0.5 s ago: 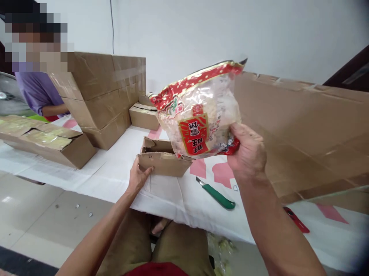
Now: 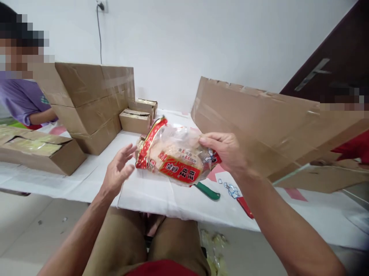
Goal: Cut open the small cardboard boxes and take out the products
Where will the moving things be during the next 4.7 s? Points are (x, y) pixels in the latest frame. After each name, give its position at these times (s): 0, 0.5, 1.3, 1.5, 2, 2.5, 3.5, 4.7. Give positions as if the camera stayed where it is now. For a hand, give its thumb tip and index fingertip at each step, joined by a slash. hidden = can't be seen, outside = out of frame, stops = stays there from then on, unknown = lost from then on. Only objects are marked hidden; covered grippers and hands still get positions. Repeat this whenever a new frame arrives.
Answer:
small taped cardboard box: hidden hidden (151, 184) (151, 184) (177, 156) (177, 149) (177, 149) (136, 144)
clear and red rice cracker bag: (176, 155) (145, 152) (155, 134) (195, 114) (170, 117) (131, 125) (131, 122) (131, 122)
left hand: (138, 166)/(133, 146) (122, 164)/(123, 148) (96, 134)/(114, 121) (119, 140)/(117, 132) (164, 150)/(160, 143) (120, 147)/(117, 143) (134, 144)/(131, 139) (120, 145)/(112, 141)
right hand: (197, 140)/(198, 146) (198, 168)/(181, 144) (189, 146)/(190, 144) (213, 127)/(210, 129) (182, 128)/(184, 127) (137, 131)/(139, 128) (133, 141)/(136, 131) (145, 151)/(147, 139)

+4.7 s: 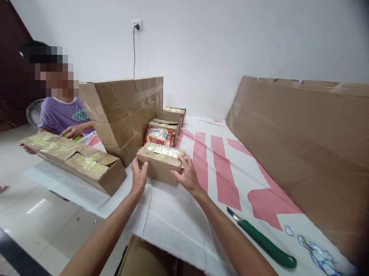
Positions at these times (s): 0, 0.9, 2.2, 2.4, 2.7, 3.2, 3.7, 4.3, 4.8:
small taped cardboard box: (161, 163) (150, 154) stops
green utility knife: (263, 241) (263, 241) (248, 232) (260, 224) (198, 234) (206, 222) (273, 240) hidden hidden
small taped cardboard box: (97, 171) (97, 171) (188, 214) (190, 217) (187, 214) (184, 215) (187, 218) (182, 222) (187, 236)
left hand: (146, 162)/(138, 157) (115, 189)/(108, 178) (163, 217)/(161, 199) (159, 221)/(162, 198) (157, 223)/(161, 198) (156, 223)/(161, 198) (154, 218)/(148, 191) (153, 238)/(153, 221) (160, 244)/(159, 240)
right hand: (171, 171)/(175, 157) (143, 186)/(148, 162) (250, 238)/(246, 227) (266, 233)/(257, 223) (215, 246)/(201, 228) (213, 232)/(206, 218) (276, 249)/(267, 229) (209, 240)/(203, 227) outside/(207, 266)

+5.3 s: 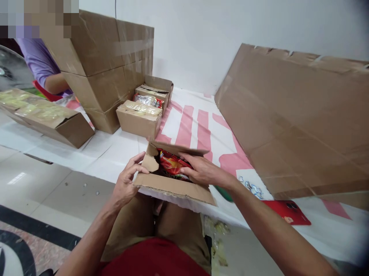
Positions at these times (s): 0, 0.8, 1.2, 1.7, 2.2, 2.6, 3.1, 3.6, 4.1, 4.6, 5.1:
small taped cardboard box: (175, 175) (178, 173) (189, 153) (198, 152) stops
red snack pouch: (173, 163) (183, 140) (255, 128) (191, 191) (165, 179) (157, 175) (132, 152) (140, 131) (141, 130) (145, 123) (145, 113)
left hand: (149, 175)/(148, 175) (158, 177)/(149, 162) (177, 163)/(170, 146) (160, 199)/(154, 152) (148, 182)/(139, 154) (134, 186)/(123, 159) (121, 156)/(114, 146) (129, 132)/(120, 126) (141, 139)/(138, 132) (143, 131)/(141, 125) (141, 131)/(139, 125)
right hand: (182, 167)/(174, 154) (197, 151)/(199, 150) (276, 145)/(280, 141) (207, 175)/(203, 181) (189, 190)/(191, 164) (177, 187)/(187, 163) (144, 161)/(145, 152) (147, 138)/(149, 140) (150, 139)/(151, 136) (154, 142)/(158, 131) (147, 144)/(150, 131)

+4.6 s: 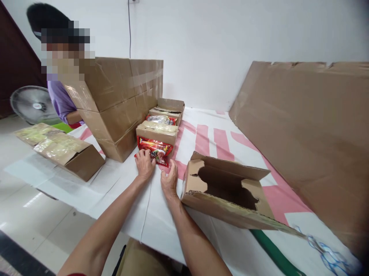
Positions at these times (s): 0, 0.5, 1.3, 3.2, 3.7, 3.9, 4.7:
small taped cardboard box: (226, 193) (226, 193) (227, 202) (147, 157) stops
red snack pouch: (155, 151) (154, 142) stops
small taped cardboard box: (72, 156) (72, 156) (72, 156) (72, 156) (75, 155) (76, 156) (122, 207)
left hand: (153, 158)/(150, 152) (150, 160)/(148, 153) (207, 201)/(195, 166) (143, 173)/(135, 160) (91, 160)/(80, 142) (85, 159)/(84, 146) (144, 227)/(141, 201)
right hand: (164, 171)/(169, 159) (157, 175)/(160, 160) (290, 239)/(305, 201) (160, 173)/(169, 157) (169, 181)/(172, 170) (170, 181)/(172, 170) (172, 181)/(171, 172)

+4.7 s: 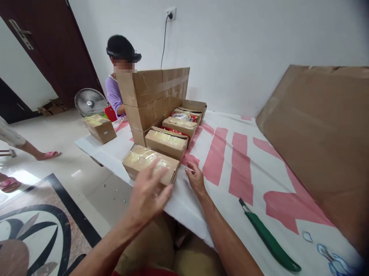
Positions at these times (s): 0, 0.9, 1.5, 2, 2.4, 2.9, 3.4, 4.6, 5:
small taped cardboard box: (179, 127) (179, 127) (179, 127) (187, 120) (191, 115) (189, 116) stops
clear and red rice cracker bag: (184, 117) (184, 117) (184, 117) (192, 111) (196, 107) (193, 109) stops
green utility knife: (269, 238) (261, 228) (258, 226) (260, 229) (265, 232) (279, 225) (226, 196) (239, 198) (295, 214)
small taped cardboard box: (167, 143) (167, 143) (165, 145) (175, 134) (182, 128) stops
small taped cardboard box: (150, 166) (201, 194) (208, 196) (208, 196) (208, 196) (208, 196) (206, 196) (206, 195) (209, 197)
left hand: (163, 179)/(163, 163) (174, 184)/(172, 169) (168, 157)/(156, 149) (181, 142)/(167, 136) (186, 135)/(172, 132) (183, 167)/(184, 162) (186, 188)/(190, 174) (185, 189)/(188, 174) (187, 186)/(184, 167)
right hand: (185, 166)/(185, 161) (258, 231)/(259, 221) (260, 235)/(256, 222) (261, 238)/(260, 225) (264, 241)/(264, 228) (284, 235)/(281, 225) (235, 203)/(224, 195) (238, 199)/(240, 206) (301, 222)/(289, 220)

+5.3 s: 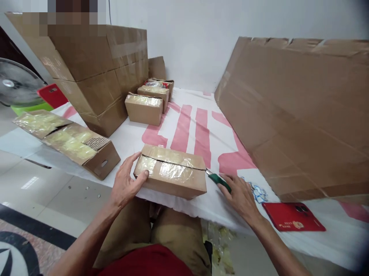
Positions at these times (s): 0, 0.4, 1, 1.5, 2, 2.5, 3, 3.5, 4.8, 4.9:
green utility knife: (219, 181) (222, 183) (227, 187) stops
green and white drink carton: hidden hidden (164, 175) (162, 173) (159, 162) (173, 161) hidden (111, 112) (144, 119) (143, 120)
left hand: (146, 169)/(142, 154) (145, 172)/(140, 159) (138, 181)/(140, 174) (143, 190)/(142, 190) (139, 181)/(143, 181) (137, 170)/(131, 142) (139, 149)/(139, 124) (128, 122)/(130, 107) (142, 120)/(142, 123) unknown
right hand: (219, 182)/(216, 176) (208, 172)/(202, 168) (199, 150)/(193, 149) (174, 177)/(164, 170) (173, 166)/(171, 160) (193, 149)/(189, 159) (175, 167)/(171, 136) (160, 133)/(161, 105) (211, 154)/(207, 155) (213, 160)/(209, 158)

